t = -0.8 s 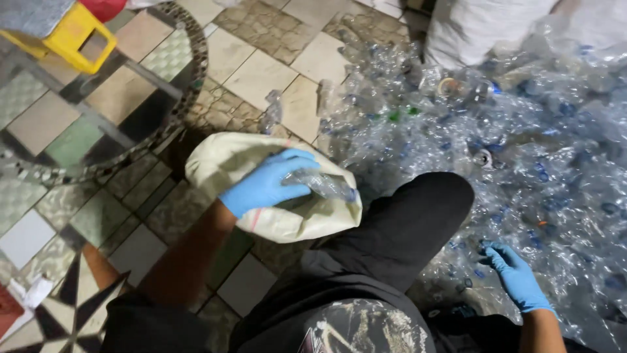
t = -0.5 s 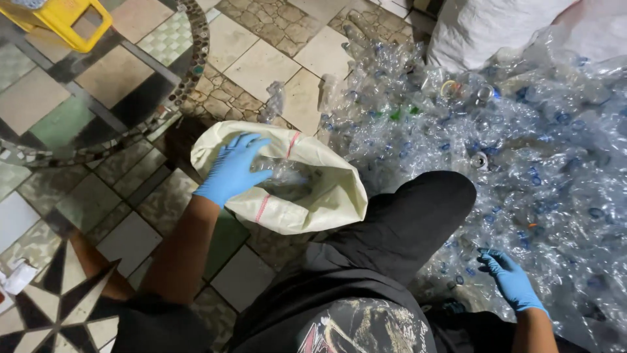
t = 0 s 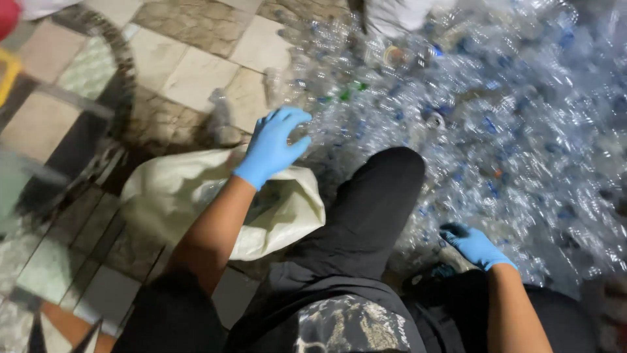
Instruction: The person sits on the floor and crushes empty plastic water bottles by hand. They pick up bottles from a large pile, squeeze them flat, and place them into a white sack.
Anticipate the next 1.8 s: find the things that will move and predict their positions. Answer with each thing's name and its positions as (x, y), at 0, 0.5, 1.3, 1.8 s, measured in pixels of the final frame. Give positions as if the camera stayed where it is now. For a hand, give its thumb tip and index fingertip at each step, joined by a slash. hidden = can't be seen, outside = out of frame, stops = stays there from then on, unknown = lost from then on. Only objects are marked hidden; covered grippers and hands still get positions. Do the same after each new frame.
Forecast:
bunch of clear plastic bottles: (362, 132) (362, 132) (346, 166) (381, 176)
left hand: (308, 140)/(311, 119) (295, 89)/(289, 96) (317, 116)/(311, 118) (375, 140)/(370, 143)
right hand: (439, 234)/(440, 228) (436, 244)/(442, 242) (400, 236)/(391, 243) (421, 209)/(401, 200)

